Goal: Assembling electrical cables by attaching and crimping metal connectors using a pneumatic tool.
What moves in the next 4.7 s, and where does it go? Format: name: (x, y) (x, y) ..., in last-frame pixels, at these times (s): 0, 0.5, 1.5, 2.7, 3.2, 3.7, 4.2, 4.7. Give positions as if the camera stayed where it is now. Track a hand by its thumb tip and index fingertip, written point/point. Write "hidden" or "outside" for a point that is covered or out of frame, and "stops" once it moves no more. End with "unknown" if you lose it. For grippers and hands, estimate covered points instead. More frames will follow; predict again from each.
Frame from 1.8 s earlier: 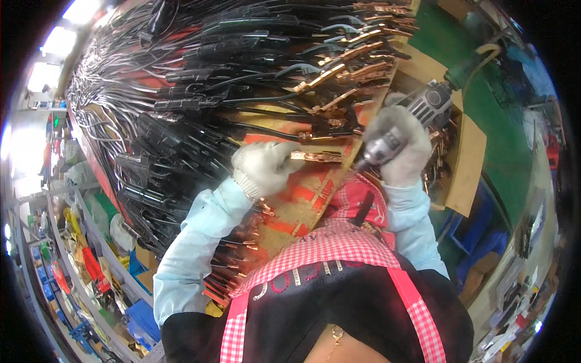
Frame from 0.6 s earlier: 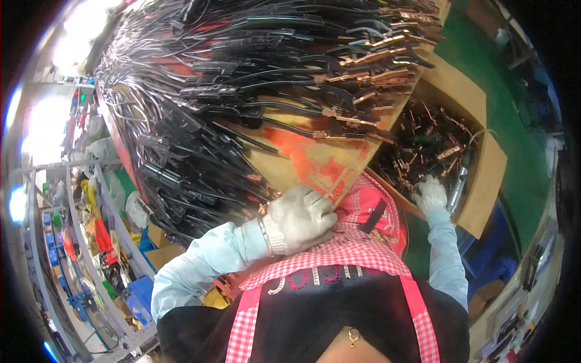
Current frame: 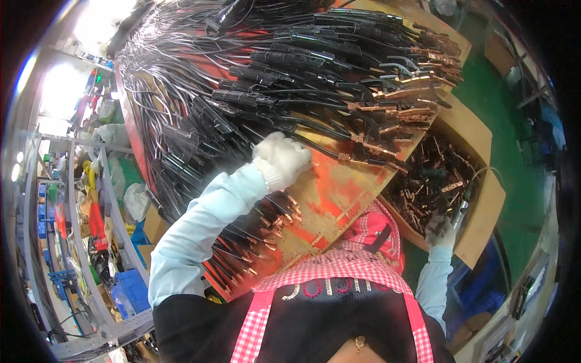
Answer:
copper clamp with black lever: (438, 221) (359, 192) (335, 189) (347, 191) (341, 188) (340, 193) (343, 189) (335, 185)
black cable with copper tip: (295, 159) (312, 173) (315, 183) (316, 178) (317, 177) (326, 189) (332, 187) (330, 184)
left hand: (298, 163)/(296, 162) (313, 179)/(316, 177) (311, 184)/(311, 188) (315, 180)/(314, 182) (321, 186)/(321, 172) (326, 194)/(313, 184) stops
right hand: (448, 214)/(444, 207) (358, 214)/(359, 189) (323, 197)/(328, 181) (342, 196)/(342, 185) (334, 196)/(338, 178) (341, 203)/(339, 181) (341, 198)/(343, 178) (335, 195)/(335, 176)

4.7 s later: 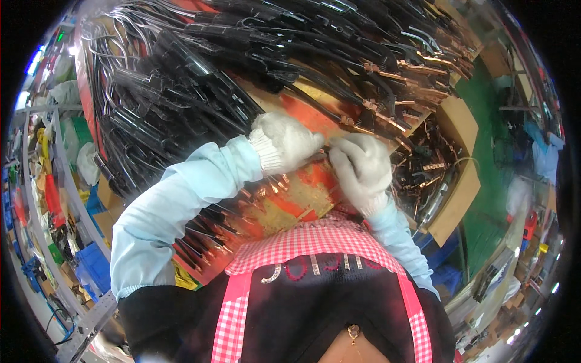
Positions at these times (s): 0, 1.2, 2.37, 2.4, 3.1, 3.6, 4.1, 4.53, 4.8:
silver pneumatic screwdriver: (438, 199) (438, 199) (438, 199) (438, 199) (438, 199) (439, 189) (457, 176) (464, 124) (457, 128)
copper clamp with black lever: (334, 152) (338, 145) (318, 147) (318, 147) (327, 153) (334, 147) (340, 134) (334, 137) (331, 136)
black cable with copper tip: (320, 148) (323, 132) (297, 139) (297, 139) (297, 142) (303, 138) (309, 126) (311, 130) (315, 132)
left hand: (314, 157)/(303, 142) (319, 139)/(313, 134) (295, 144)/(292, 136) (295, 143)/(291, 135) (302, 150)/(298, 137) (312, 150)/(314, 133) (319, 140)/(318, 122) (319, 142)/(316, 128) (321, 145)/(317, 130)
right hand: (331, 164)/(336, 142) (329, 155)/(341, 136) (316, 158)/(323, 139) (316, 157)/(323, 138) (353, 156)/(368, 135) (431, 191)/(446, 192) (473, 164)/(462, 139) (412, 115)/(408, 91) (397, 123)/(410, 97)

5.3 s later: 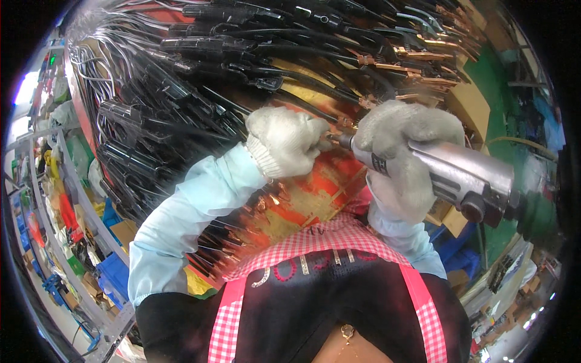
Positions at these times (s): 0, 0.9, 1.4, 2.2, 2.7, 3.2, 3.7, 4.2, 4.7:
silver pneumatic screwdriver: (436, 171) (462, 149) (453, 179) (447, 191) stops
copper clamp with black lever: (334, 139) (340, 135) (354, 98) (354, 118) stops
black cable with copper tip: (318, 137) (308, 129) (326, 81) (320, 109) stops
copper clamp with black lever: hidden hidden hidden (430, 163) (338, 172) (344, 168) (335, 155) (326, 154) (319, 154)
black cable with copper tip: hidden hidden hidden hidden (257, 169) (286, 153) (304, 142) (303, 148) (303, 150)
left hand: (313, 145)/(317, 135) (317, 139)/(312, 123) (337, 108)/(332, 65) (256, 159)/(258, 146) (247, 187)/(238, 164) (273, 146)/(274, 142) (297, 147)/(305, 136) (299, 156)/(302, 150) (300, 154)/(297, 152)
right hand: (381, 150)/(412, 122) (460, 121)/(448, 118) (442, 171)/(453, 169) (440, 161)/(424, 155) (340, 183)/(343, 163) (344, 182)/(349, 163) (325, 163)/(333, 146) (315, 165)/(322, 144) (316, 166)/(320, 148)

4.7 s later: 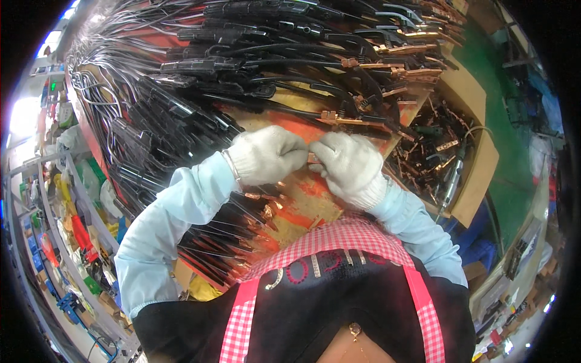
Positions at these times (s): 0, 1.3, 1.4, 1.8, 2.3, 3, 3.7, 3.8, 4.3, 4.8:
silver pneumatic screwdriver: (452, 182) (452, 182) (452, 182) (452, 182) (452, 182) (455, 172) (479, 162) (491, 160) (422, 125) (357, 153)
copper clamp with black lever: (318, 159) (311, 160) (312, 158) (311, 162) (306, 165) (326, 164) (325, 142) (328, 141) (324, 146) (323, 148)
black cable with copper tip: (302, 156) (294, 156) (295, 156) (295, 158) (294, 162) (294, 160) (292, 142) (294, 143) (300, 148) (307, 148)
left hand: (300, 161)/(298, 159) (286, 163)/(281, 158) (289, 162)/(283, 156) (286, 164)/(284, 156) (287, 168)/(281, 164) (300, 174)/(301, 151) (301, 154)/(302, 134) (303, 153)/(302, 135) (303, 158)/(302, 144) (309, 157)/(306, 147)
right hand: (316, 170)/(318, 152) (305, 169)/(307, 148) (306, 168)/(305, 144) (306, 172)/(305, 154) (300, 172)/(301, 158) (444, 176)/(463, 169) (494, 133)/(479, 103) (458, 122)/(451, 97) (362, 129)/(372, 92) (367, 151)/(383, 103)

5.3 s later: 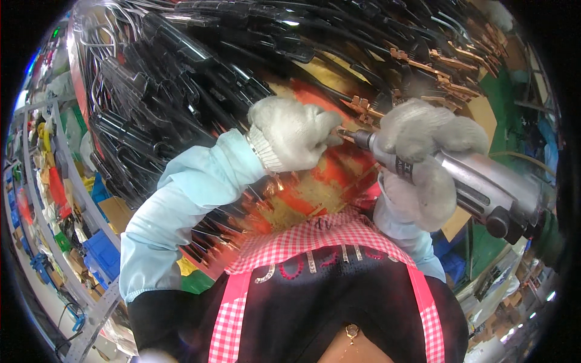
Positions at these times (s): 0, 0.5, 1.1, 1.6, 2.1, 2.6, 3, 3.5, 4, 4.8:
silver pneumatic screwdriver: (454, 180) (485, 183) (476, 218) (473, 219) (468, 220) stops
copper clamp with black lever: (346, 134) (341, 133) (363, 124) (384, 100) (376, 129) stops
black cable with copper tip: (330, 130) (315, 123) (329, 114) (354, 83) (346, 110) stops
copper clamp with black lever: hidden hidden hidden hidden hidden (440, 166) (379, 148) (345, 146) (334, 150) (329, 140)
black cable with copper tip: hidden hidden hidden hidden hidden (279, 146) (321, 125) (323, 134) (316, 142) (313, 135)
left hand: (323, 142)/(325, 129) (319, 131)/(320, 119) (342, 124)/(344, 103) (355, 107)/(365, 69) (323, 182)/(328, 161) (267, 148)/(266, 133) (314, 130)/(318, 118) (317, 139)/(316, 131) (310, 146)/(302, 146) (302, 142)/(301, 132)
right hand: (420, 161)/(439, 121) (424, 131)/(419, 104) (446, 196)/(449, 202) (445, 154)/(451, 155) (463, 157)/(460, 161) (431, 166)/(438, 149) (372, 159)/(383, 139) (335, 153)/(345, 134) (326, 159)/(333, 140) (322, 149)/(329, 132)

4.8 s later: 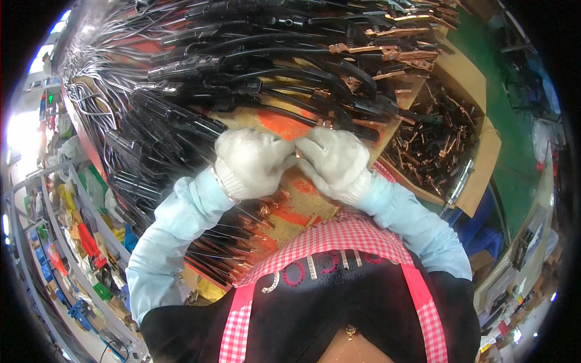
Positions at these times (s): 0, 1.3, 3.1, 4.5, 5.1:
silver pneumatic screwdriver: (461, 183) (447, 125) (382, 168) (462, 161) (455, 167)
copper clamp with black lever: (303, 154) (322, 143) (323, 144) (358, 104) hidden
black cable with copper tip: (290, 153) (287, 144) (307, 145) (316, 105) hidden
left hand: (282, 163)/(280, 154) (298, 154)/(296, 134) (299, 158)/(299, 145) (326, 113)/(325, 90) (258, 101)/(242, 66)
right hand: (300, 164)/(301, 147) (450, 100)/(430, 78) (349, 155)/(355, 100) (454, 150)/(457, 154) (385, 144)/(394, 142)

